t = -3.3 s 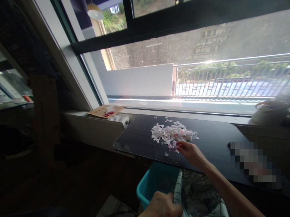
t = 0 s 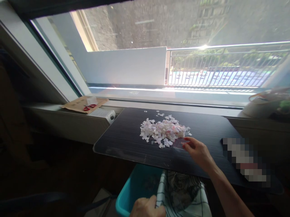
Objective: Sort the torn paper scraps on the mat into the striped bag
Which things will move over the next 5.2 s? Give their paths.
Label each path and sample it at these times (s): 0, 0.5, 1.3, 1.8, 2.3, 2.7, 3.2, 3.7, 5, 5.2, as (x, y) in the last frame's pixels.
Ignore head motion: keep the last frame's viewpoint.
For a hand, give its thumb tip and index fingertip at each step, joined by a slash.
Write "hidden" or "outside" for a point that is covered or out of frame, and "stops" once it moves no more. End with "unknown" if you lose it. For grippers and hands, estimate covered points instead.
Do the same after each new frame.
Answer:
transparent pink protractor: (179, 143) (180, 143) (174, 142) (173, 140) (185, 151) (187, 164) (178, 148) (177, 145) (188, 148) (184, 163)
white paper scrap: hidden hidden (176, 151) (176, 151) (179, 156) (182, 173) hidden hidden hidden hidden
white paper scrap: hidden hidden (169, 151) (169, 151) (169, 151) (169, 151) (169, 151) (171, 148) (180, 156) (176, 167)
right hand: (183, 144)/(181, 139) (185, 144)/(183, 140) (176, 143)/(174, 139) (175, 142)/(172, 137) (189, 151)/(186, 146) (192, 162)/(188, 156) (182, 148)/(180, 142) (181, 145)/(180, 140) (193, 149)/(191, 143) (191, 160)/(187, 154)

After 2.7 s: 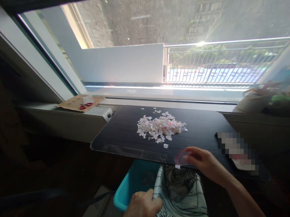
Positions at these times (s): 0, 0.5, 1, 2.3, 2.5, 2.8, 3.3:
transparent pink protractor: (182, 158) (174, 143) (173, 140) (183, 143) (179, 157) (179, 143) (175, 151)
white paper scrap: (166, 146) (166, 146) (167, 143) (176, 150) (171, 161) stops
white paper scrap: hidden hidden hidden (170, 143) (170, 143) (170, 143) (170, 158)
left hand: (157, 210)/(155, 208) (161, 209)/(153, 208) (164, 213)/(152, 209) unknown
right hand: (187, 155)/(183, 151) (178, 143)/(176, 138) (177, 140)/(176, 136) (188, 144)/(187, 138) (186, 154)/(182, 148) (185, 144)/(183, 138) (181, 149)/(176, 144)

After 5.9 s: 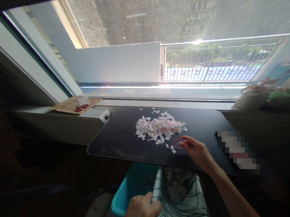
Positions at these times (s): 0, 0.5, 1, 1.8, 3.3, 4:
transparent pink protractor: (177, 142) (184, 160) (172, 142) (175, 150) (169, 146) (168, 150)
striped bag: (178, 193) (179, 194) (178, 192) (186, 193) (192, 192) (192, 192)
white paper scrap: (174, 151) (179, 169) hidden hidden hidden hidden
white paper scrap: (172, 147) (178, 166) hidden hidden hidden hidden
white paper scrap: hidden hidden hidden hidden (162, 153) (157, 156)
left hand: (158, 208)/(154, 210) (156, 212)/(154, 210) (155, 211)/(153, 211) (165, 214)/(159, 210) (169, 214)/(168, 210) (170, 216)/(167, 210)
right hand: (183, 144)/(181, 139) (190, 160)/(186, 154) (178, 143)/(175, 138) (182, 151)/(179, 145) (174, 147)/(172, 142) (172, 149)/(170, 144)

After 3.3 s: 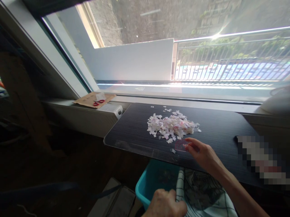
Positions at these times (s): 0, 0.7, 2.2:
white paper scrap: (173, 151) (167, 154) hidden

